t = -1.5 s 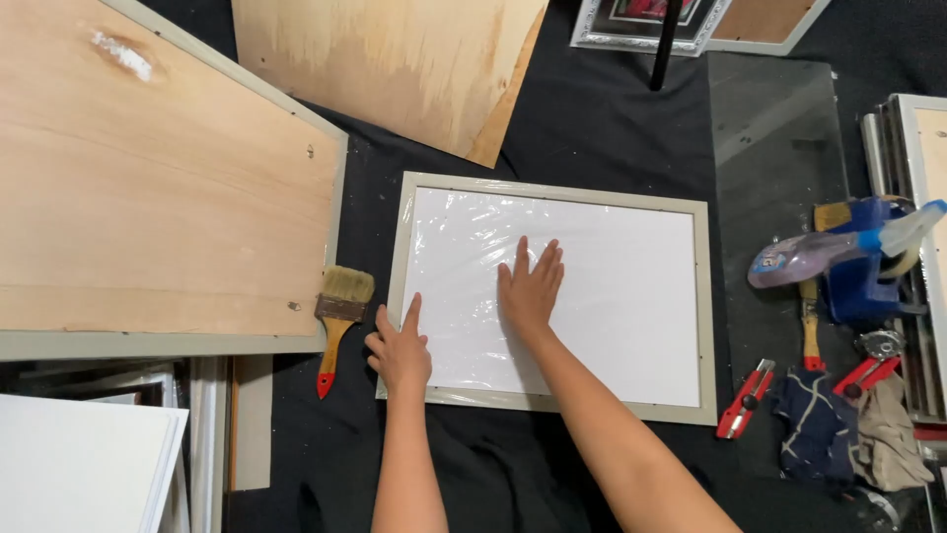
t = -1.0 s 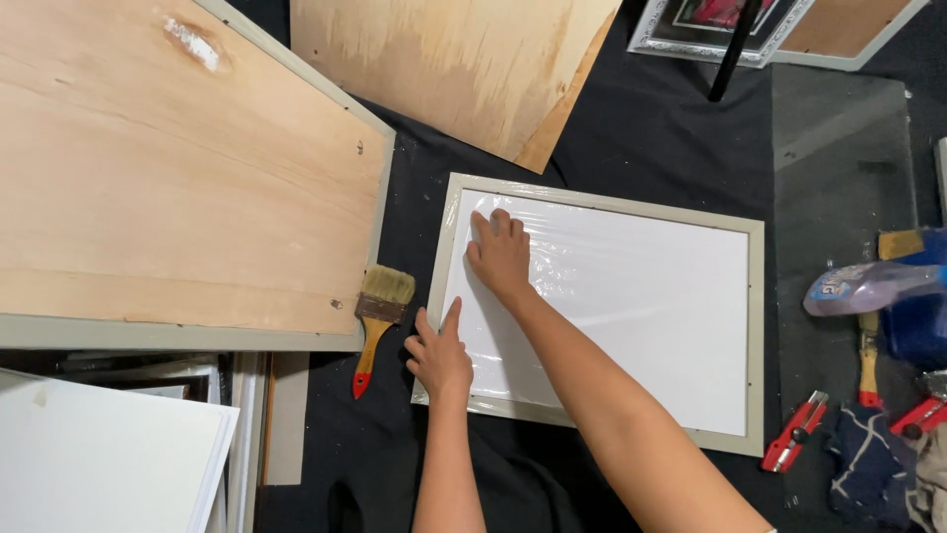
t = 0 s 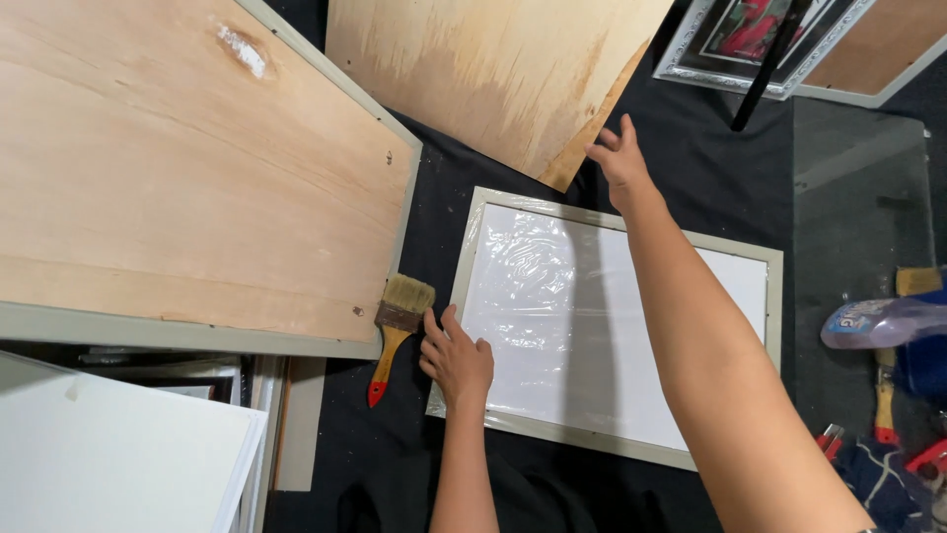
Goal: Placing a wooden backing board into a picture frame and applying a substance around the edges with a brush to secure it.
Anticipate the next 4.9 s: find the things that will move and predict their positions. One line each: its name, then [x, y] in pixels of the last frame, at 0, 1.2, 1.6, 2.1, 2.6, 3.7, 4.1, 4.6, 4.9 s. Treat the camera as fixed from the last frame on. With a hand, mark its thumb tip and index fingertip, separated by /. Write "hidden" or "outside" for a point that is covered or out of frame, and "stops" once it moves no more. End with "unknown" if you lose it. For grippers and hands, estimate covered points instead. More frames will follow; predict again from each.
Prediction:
plywood backing board: [491, 77] [911, 508] [791, 502] [645, 378] [685, 381] [777, 324] [764, 398] [759, 383] [783, 366]
left hand: [475, 344]/[452, 310] [458, 427]/[562, 362] [582, 468]/[596, 437] [565, 446]/[574, 416] [557, 386]/[576, 339] [526, 437]/[545, 398] [514, 407]/[514, 390] [553, 421]/[552, 400] [487, 385]/[471, 356]
right hand: [582, 142]/[627, 115] outside outside [825, 475]/[824, 440] [944, 446]/outside [743, 408]/[734, 391] outside [923, 448]/[909, 454] outside

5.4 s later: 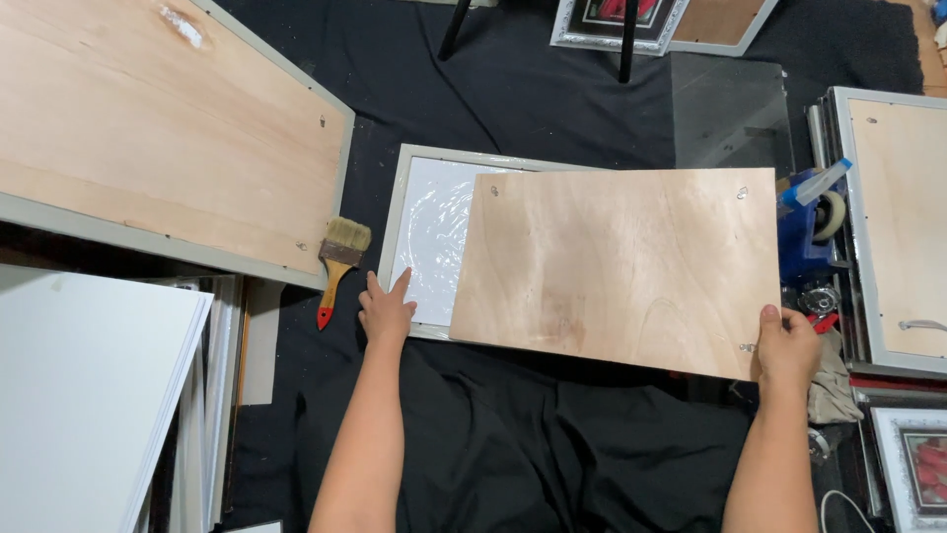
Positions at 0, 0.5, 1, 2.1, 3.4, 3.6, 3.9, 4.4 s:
plywood backing board: [618, 266] [628, 262] [655, 263] [579, 250] [557, 247] [549, 245] [543, 245] [539, 246]
right hand: [769, 307]/[769, 315] [780, 302]/[780, 311] [814, 302]/[816, 311] [720, 283]/[727, 293] [695, 282]/[706, 294] [686, 282]/[698, 294] [676, 284]/[687, 297] [671, 284]/[681, 297]

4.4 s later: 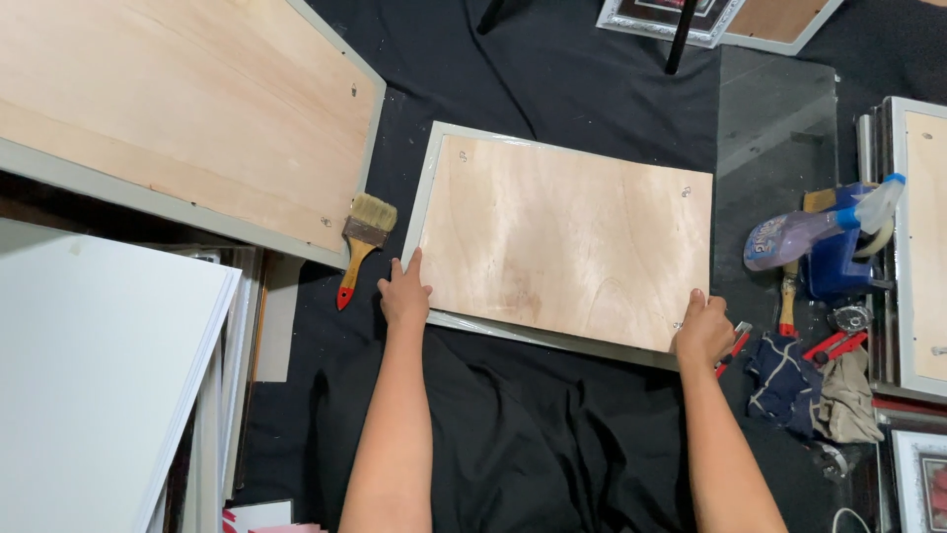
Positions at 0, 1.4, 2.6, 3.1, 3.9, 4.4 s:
left hand: [428, 287]/[416, 252] [423, 286]/[415, 255] [435, 289]/[416, 255] [443, 298]/[417, 256] [451, 310]/[423, 264] [524, 319]/[527, 310]
right hand: [699, 290]/[707, 303] [679, 300]/[690, 304] [667, 309]/[683, 303] [656, 320]/[688, 301] [632, 350]/[653, 304] [574, 345]/[583, 328]

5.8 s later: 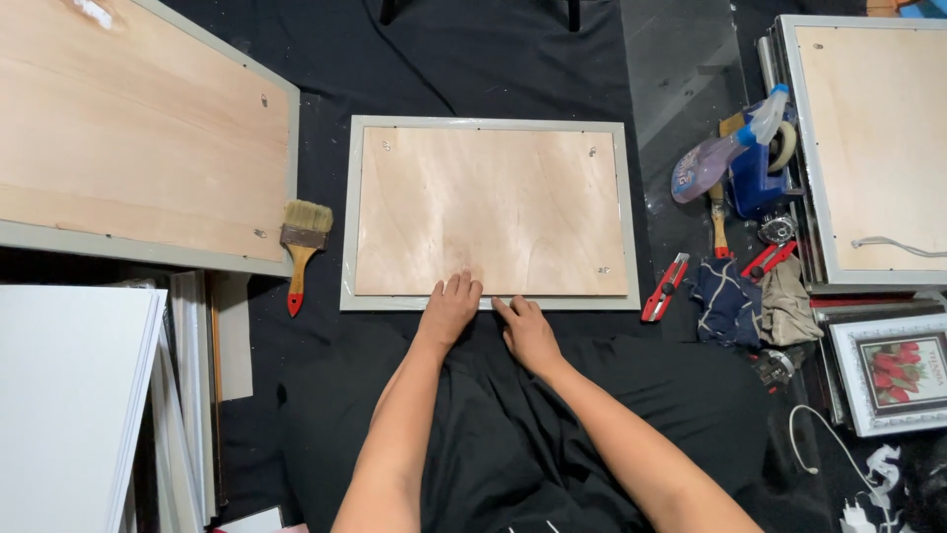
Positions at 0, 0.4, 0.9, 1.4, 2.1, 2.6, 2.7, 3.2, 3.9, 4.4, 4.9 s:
left hand: [474, 288]/[472, 286] [473, 288]/[471, 288] [475, 288]/[473, 287] [476, 284]/[473, 286] [563, 284]/[566, 278] [565, 287]/[572, 278] [565, 290]/[572, 277] [569, 283]/[574, 273] stops
right hand: [509, 329]/[496, 302] [509, 335]/[494, 301] [509, 332]/[495, 299] [628, 277]/[633, 270] [625, 284]/[626, 275] [617, 283]/[626, 282] [608, 290]/[626, 282] [598, 297]/[602, 298] [583, 285]/[588, 306] stops

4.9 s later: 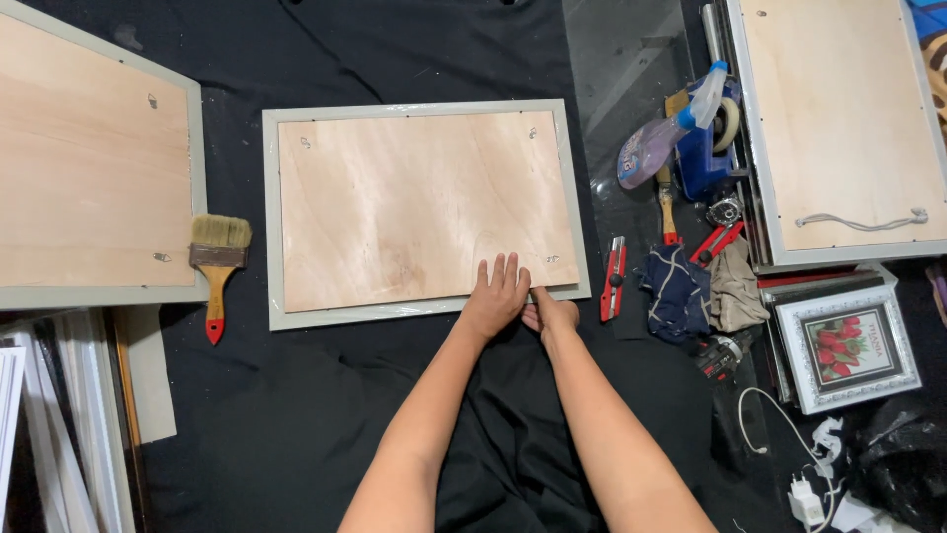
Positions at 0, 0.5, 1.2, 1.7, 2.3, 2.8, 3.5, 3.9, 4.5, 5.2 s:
left hand: [521, 284]/[523, 271] [521, 283]/[522, 271] [516, 275]/[522, 269] [523, 279]/[523, 271] [523, 284]/[521, 271] [505, 332]/[499, 295] [505, 316]/[500, 295] [492, 310]/[488, 295] [480, 308]/[475, 296] [481, 305]/[476, 296]
right hand: [529, 288]/[535, 303] [530, 289]/[533, 301] [583, 272]/[593, 256] [588, 271]/[588, 260] [584, 279]/[588, 260] [545, 286]/[545, 284] [529, 299]/[523, 305] [517, 291]/[511, 302] [509, 288]/[512, 294] [510, 288]/[509, 298]

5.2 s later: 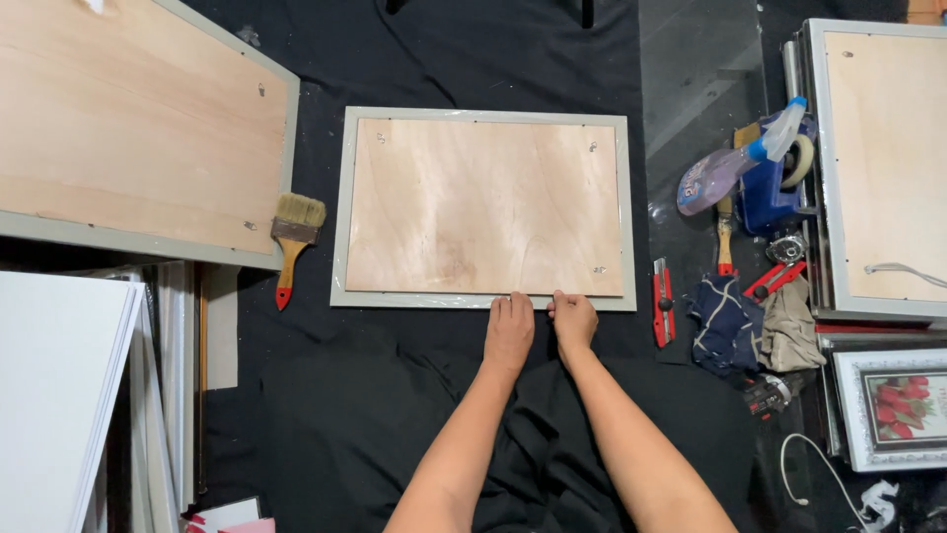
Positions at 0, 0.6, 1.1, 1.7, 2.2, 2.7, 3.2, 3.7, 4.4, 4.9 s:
left hand: [526, 304]/[523, 295] [526, 306]/[523, 296] [534, 297]/[533, 297] [580, 288]/[589, 272] [583, 290]/[590, 273] [581, 288]/[584, 273] [567, 287]/[570, 282] [412, 277]/[382, 236] [386, 279]/[340, 246] [397, 283]/[374, 244]
right hand: [555, 293]/[553, 303] [558, 288]/[561, 301] [597, 301]/[601, 295] [586, 292]/[596, 297] [587, 292]/[598, 304] [587, 295]/[597, 301] [609, 279]/[623, 263] [602, 278]/[618, 264] [604, 287]/[622, 277] [551, 277]/[568, 255]

